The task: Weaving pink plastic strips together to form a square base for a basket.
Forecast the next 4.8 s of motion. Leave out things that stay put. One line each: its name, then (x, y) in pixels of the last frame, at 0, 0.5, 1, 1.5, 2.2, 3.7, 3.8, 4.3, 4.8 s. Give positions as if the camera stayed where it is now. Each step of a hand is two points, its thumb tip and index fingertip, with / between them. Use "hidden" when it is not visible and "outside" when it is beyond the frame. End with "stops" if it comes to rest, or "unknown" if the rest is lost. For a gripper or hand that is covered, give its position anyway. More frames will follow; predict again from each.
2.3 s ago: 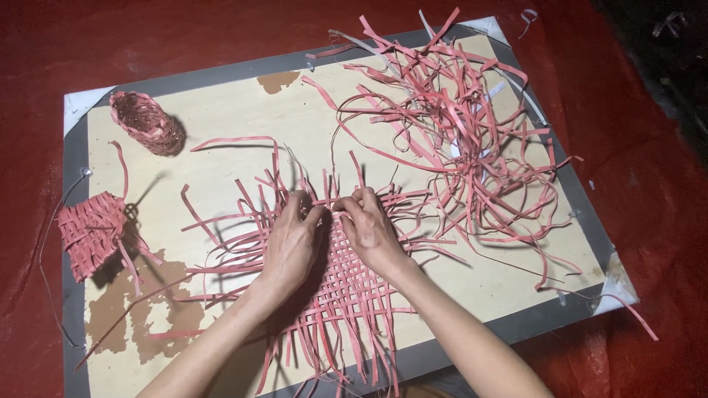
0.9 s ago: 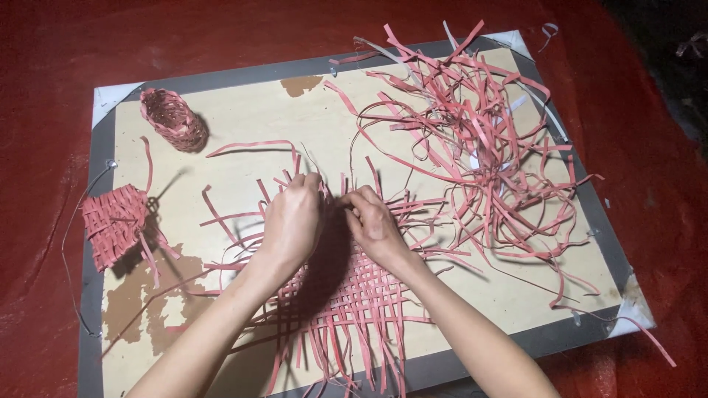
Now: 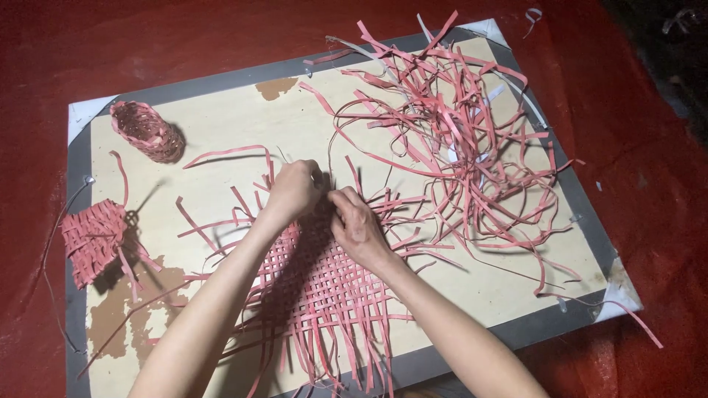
long pink plastic strip: (271, 171) (270, 168) (306, 172) (343, 175) (350, 169) (285, 181) (271, 179) (269, 196) (269, 197)
pink woven square basket base: (323, 273) (322, 274) (322, 276) (323, 272) (321, 278) (312, 275) (312, 276) (314, 275) (305, 277)
left hand: (316, 185)/(321, 182) (315, 190)/(320, 189) (319, 251)/(324, 254) (300, 181)/(302, 176) (302, 213)/(306, 216) (283, 230)/(288, 228) (281, 230)/(286, 227) (273, 247)/(277, 227) (265, 250)/(264, 226)
right hand: (338, 217)/(326, 205) (334, 224)/(321, 218) (326, 221)/(324, 213) (332, 220)/(325, 209) (333, 217)/(322, 208) (316, 209)/(314, 212) (312, 208)/(312, 211) (317, 224)/(315, 216) (309, 232)/(309, 219)

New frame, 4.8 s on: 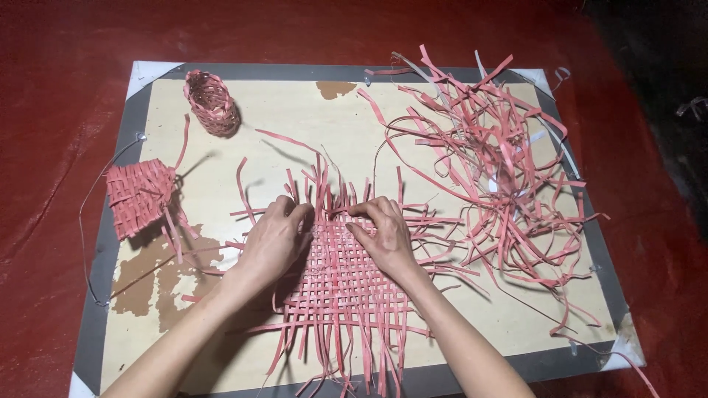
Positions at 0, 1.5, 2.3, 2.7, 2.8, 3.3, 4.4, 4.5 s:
long pink plastic strip: (319, 188) (327, 190) (328, 188) (324, 191) (326, 193) (335, 211) stops
left hand: (303, 238)/(306, 215) (326, 216)/(321, 218) (325, 214)/(320, 215) (324, 216)/(325, 215) (324, 217)/(325, 215) (324, 217)/(323, 217) (321, 219)/(317, 215) (321, 219)/(316, 214)
right hand: (350, 229)/(352, 217) (351, 228)/(354, 211) (351, 223)/(355, 209) (355, 222)/(356, 208) (372, 211)/(367, 197) (405, 203)/(410, 170) (411, 216)/(408, 219) (410, 218)/(408, 221)

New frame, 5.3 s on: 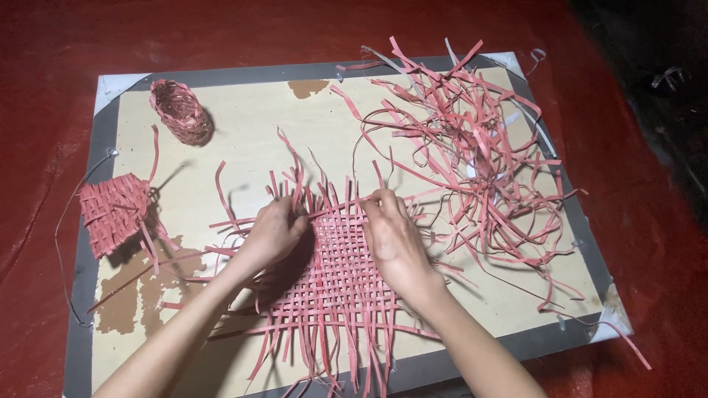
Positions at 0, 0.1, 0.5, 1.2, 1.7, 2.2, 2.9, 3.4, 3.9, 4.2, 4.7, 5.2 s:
long pink plastic strip: (315, 214) (316, 216) (348, 204) (349, 208) (350, 211) (349, 213) (335, 209) (308, 212) (310, 208) (316, 194) (347, 203) (351, 202)
left hand: (303, 223)/(299, 221) (303, 226)/(298, 225) (340, 236)/(343, 220) (338, 232)/(338, 214) (339, 236)/(339, 219) (340, 239)/(341, 217) (331, 243)/(334, 203) (291, 242)/(300, 237) (303, 216)/(304, 205) (307, 210)/(315, 203) (304, 205)/(315, 201) (311, 196)/(302, 192)
right hand: (370, 226)/(360, 210) (369, 233)/(363, 208) (369, 234)/(368, 201) (371, 233)/(373, 207) (370, 231)/(372, 210) (369, 229)/(362, 218) (350, 227)/(345, 212) (340, 226)/(332, 216) (329, 222)/(319, 210) (323, 223)/(322, 207) (323, 217)/(318, 207) (325, 214)/(320, 205)

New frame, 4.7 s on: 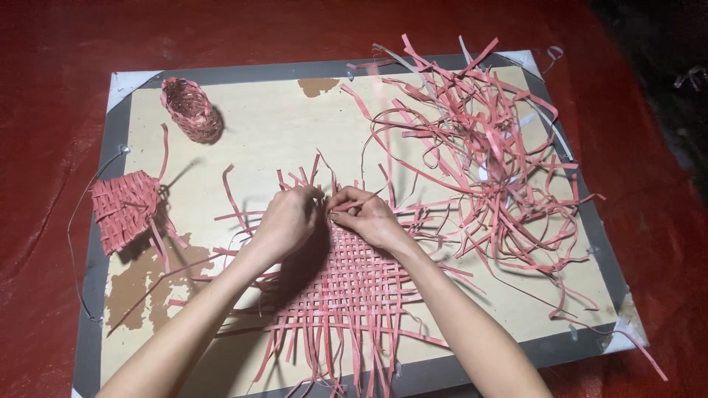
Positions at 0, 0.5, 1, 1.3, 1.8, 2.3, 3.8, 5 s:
long pink plastic strip: (354, 203) (357, 203) (362, 202) (363, 200) (366, 200) (363, 200) (359, 197) (329, 186)
left hand: (310, 205)/(321, 201) (317, 196)/(308, 192) (315, 190)/(318, 195) (316, 189)/(320, 196) (322, 190)/(326, 190) (324, 198)/(328, 197) (321, 205)/(321, 200) (317, 207)/(323, 202)

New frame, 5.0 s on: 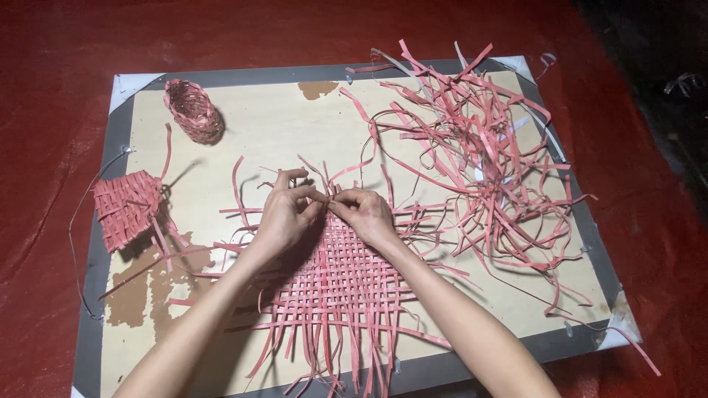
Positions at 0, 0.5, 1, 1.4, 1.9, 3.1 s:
long pink plastic strip: (331, 185) (331, 189) (314, 202) (300, 199) (295, 195) (330, 189)
left hand: (319, 205)/(325, 200) (327, 206)/(323, 203) (310, 217)/(311, 215) (305, 212)/(305, 208) (297, 205)/(297, 200) (305, 182)/(300, 181)
right hand: (333, 210)/(332, 207) (333, 208)/(333, 206) (336, 208)/(335, 204) (331, 218)/(328, 209) (322, 211)/(315, 203) (314, 204)/(313, 195)

